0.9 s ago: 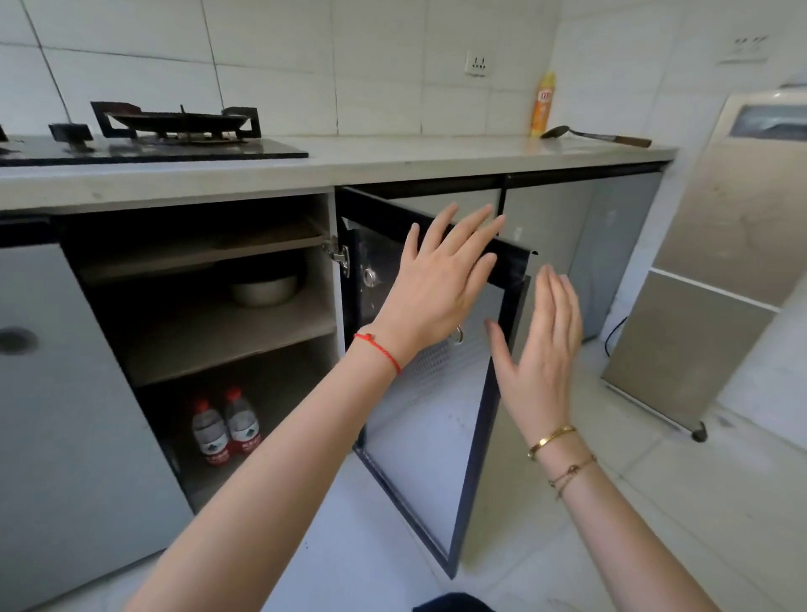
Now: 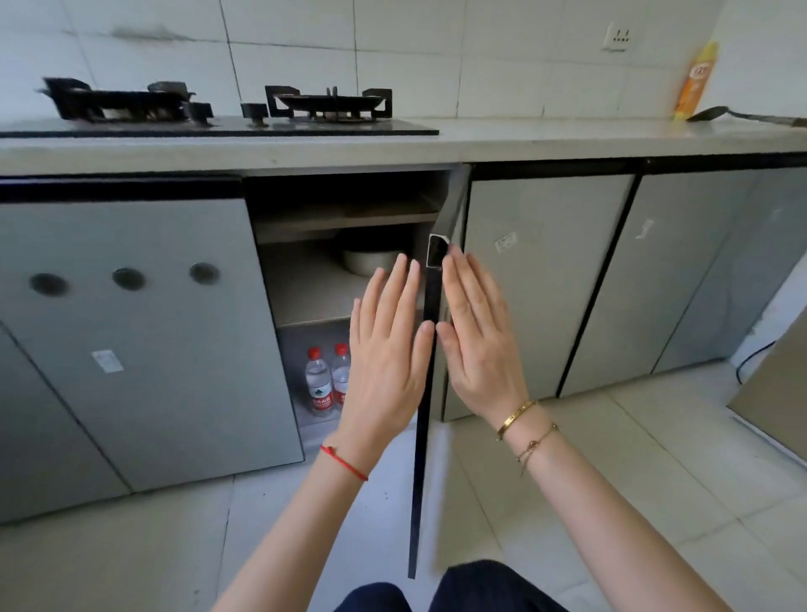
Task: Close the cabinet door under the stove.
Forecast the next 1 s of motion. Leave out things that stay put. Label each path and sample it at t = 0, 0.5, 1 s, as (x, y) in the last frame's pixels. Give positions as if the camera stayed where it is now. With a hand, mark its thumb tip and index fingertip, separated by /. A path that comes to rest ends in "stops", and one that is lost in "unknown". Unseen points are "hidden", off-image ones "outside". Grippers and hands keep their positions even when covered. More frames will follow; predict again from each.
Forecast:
grey cabinet door with black trim: (435, 366) (379, 346) (371, 305)
left hand: (422, 319)/(410, 269) (311, 347)/(293, 299) (230, 295)/(208, 251)
right hand: (443, 314)/(454, 260) (317, 288)/(317, 234) (262, 257)/(265, 205)

